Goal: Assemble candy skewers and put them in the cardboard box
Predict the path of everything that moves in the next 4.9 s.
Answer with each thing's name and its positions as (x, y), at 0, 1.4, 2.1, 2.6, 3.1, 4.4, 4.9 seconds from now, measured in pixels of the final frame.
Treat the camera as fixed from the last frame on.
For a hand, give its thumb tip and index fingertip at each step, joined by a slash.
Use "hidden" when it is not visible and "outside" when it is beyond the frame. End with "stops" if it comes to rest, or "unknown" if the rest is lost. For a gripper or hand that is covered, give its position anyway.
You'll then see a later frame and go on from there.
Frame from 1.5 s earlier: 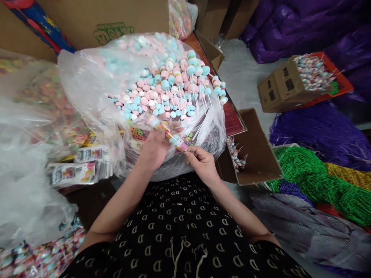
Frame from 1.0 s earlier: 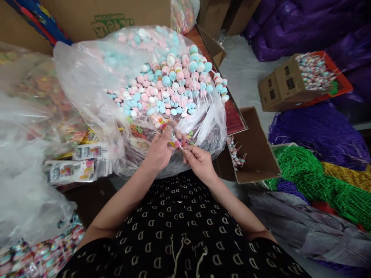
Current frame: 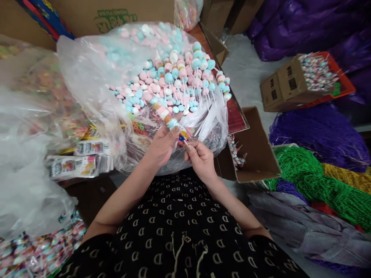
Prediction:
wrapped candy skewer: (169, 120) (202, 135) (141, 120) (143, 121) (145, 121) (137, 121) (159, 115)
gold twist tie: hidden hidden hidden hidden (110, 127) (128, 118) (161, 130)
left hand: (181, 125)/(183, 120) (192, 150)/(189, 163) (147, 128)/(153, 137) unknown
right hand: (187, 145)/(184, 147) (187, 144)/(188, 136) (146, 124)/(140, 121) (99, 128)/(100, 132) (101, 122)/(103, 128) (123, 116)/(125, 116) (162, 132)/(161, 134)

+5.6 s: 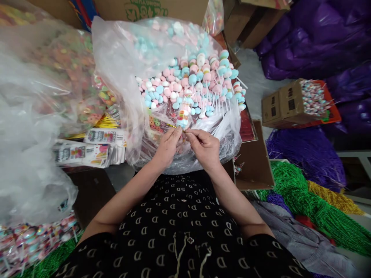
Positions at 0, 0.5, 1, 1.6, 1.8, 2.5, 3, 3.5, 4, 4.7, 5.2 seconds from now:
wrapped candy skewer: (184, 114) (204, 133) (197, 124) (191, 116) (189, 116) (195, 138) (199, 143) (240, 142) (263, 164) hidden hidden
gold twist tie: (181, 130) (191, 145) (191, 136) (189, 133) (189, 138) hidden hidden hidden hidden hidden hidden
clear printed candy wrapper: hidden hidden hidden hidden hidden hidden hidden hidden (103, 141) (96, 139) (168, 137)
left hand: (184, 125)/(182, 139) (193, 140)/(186, 156) (196, 133)/(189, 147) (194, 132)/(190, 135) (188, 126)/(198, 118) (185, 125)/(186, 144) (200, 149)/(207, 147) (187, 157)/(199, 151) (117, 138)/(112, 131) (95, 124)/(96, 125) (164, 146)/(163, 136)
right hand: (187, 133)/(182, 134) (194, 146)/(185, 142) (192, 134)/(194, 143) (192, 134)/(188, 139) (193, 136)/(192, 141) (200, 125)/(198, 129) (204, 144)/(205, 146) (246, 151)/(249, 152) (280, 155)/(290, 159) (223, 135)/(224, 132) (173, 131)/(175, 132)

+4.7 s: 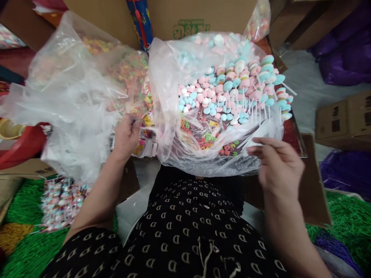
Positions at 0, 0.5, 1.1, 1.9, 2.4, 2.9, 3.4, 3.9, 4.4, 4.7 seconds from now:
clear printed candy wrapper: (138, 133) (199, 138) (211, 139) (206, 135) (205, 134) (195, 121) (186, 119) (183, 118) (192, 127) (198, 130)
pastel candy skewer: hidden hidden hidden hidden hidden hidden (221, 84) (220, 90) (221, 132) (231, 137)
left hand: (140, 121)/(140, 121) (195, 145)/(193, 136) (203, 139)/(196, 145) unknown
right hand: (260, 143)/(261, 140) (206, 132)/(206, 134) (217, 140)/(217, 142) (213, 135)/(212, 137) (213, 128)/(212, 139) (208, 110)/(207, 121) (218, 100)/(218, 101) (223, 116)/(220, 117) (243, 146)/(235, 144) (253, 152)/(246, 150)

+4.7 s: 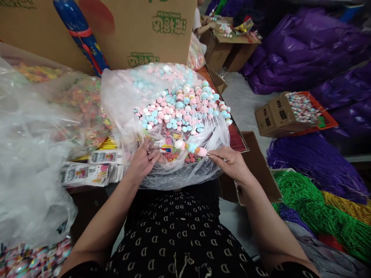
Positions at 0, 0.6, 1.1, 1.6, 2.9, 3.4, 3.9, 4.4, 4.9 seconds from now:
clear printed candy wrapper: (162, 146) (164, 148) (166, 149) (166, 147) (170, 156) (169, 155) (172, 154) (170, 149) (178, 153)
pastel candy skewer: (191, 148) (192, 151) (194, 153) (195, 150) (196, 158) (196, 158) (194, 160) (201, 155) (182, 135)
left hand: (150, 133)/(149, 150) (154, 138)/(153, 148) (156, 137)/(154, 149) (155, 133)/(154, 149) (159, 149)/(158, 153) (156, 148)/(155, 150) (162, 151)/(159, 152) (160, 145)/(156, 149) (169, 148)/(166, 154)
right hand: (209, 157)/(204, 156) (212, 159)/(207, 158) (215, 159)/(211, 159) (214, 161)/(209, 161) (216, 164)/(214, 164) (217, 164)/(213, 165) (216, 168)/(211, 174) (221, 164)/(217, 166) (199, 152)/(193, 154)

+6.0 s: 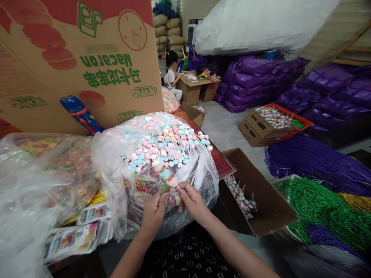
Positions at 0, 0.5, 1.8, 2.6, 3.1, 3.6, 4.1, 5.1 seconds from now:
clear printed candy wrapper: (172, 198) (144, 187) (158, 192) (159, 192) (159, 186) (157, 192) (155, 200) (154, 188)
pastel candy skewer: (165, 174) (180, 172) (181, 193) (183, 192) (183, 188) (178, 195) (176, 201) (181, 186)
left hand: (166, 193)/(163, 206) (136, 176)/(137, 189) (148, 185)/(147, 195) (147, 183)/(146, 193) (148, 185)/(149, 188) (148, 187)/(150, 188) (147, 189)/(148, 197) (142, 187)/(142, 196)
right hand: (178, 189)/(175, 191) (193, 189)/(189, 190) (199, 199)/(196, 204) (203, 198)/(201, 197) (202, 194)/(198, 195) (199, 197)/(195, 204) (195, 201)/(191, 204) (196, 198)/(195, 199)

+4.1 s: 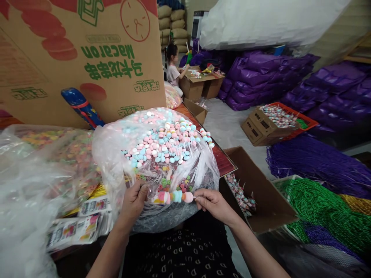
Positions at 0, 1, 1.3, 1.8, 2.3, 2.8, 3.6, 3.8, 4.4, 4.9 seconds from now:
clear printed candy wrapper: (155, 195) (155, 183) (160, 185) (165, 190) (167, 191) (144, 190) (156, 186) (159, 189) (159, 184) (155, 184)
pastel candy skewer: (176, 197) (181, 182) (181, 164) (162, 169) (163, 167) (188, 171) (181, 184) (177, 189) (168, 189) (160, 188)
left hand: (147, 184)/(148, 192) (142, 182)/(142, 191) (149, 183)/(147, 192) (159, 188)/(161, 193) (161, 193)/(158, 204) (137, 177)/(139, 188) (145, 181)/(144, 190) (150, 184)/(148, 197) (134, 181)/(149, 169) (155, 175)/(156, 181)
right hand: (195, 197)/(191, 201) (196, 194)/(195, 196) (189, 187)/(189, 186) (172, 185)/(172, 188) (172, 182)/(172, 186) (195, 185)/(194, 186) (200, 190)/(197, 190) (197, 193)/(194, 192) (186, 197)/(182, 204) (177, 196)/(172, 204)

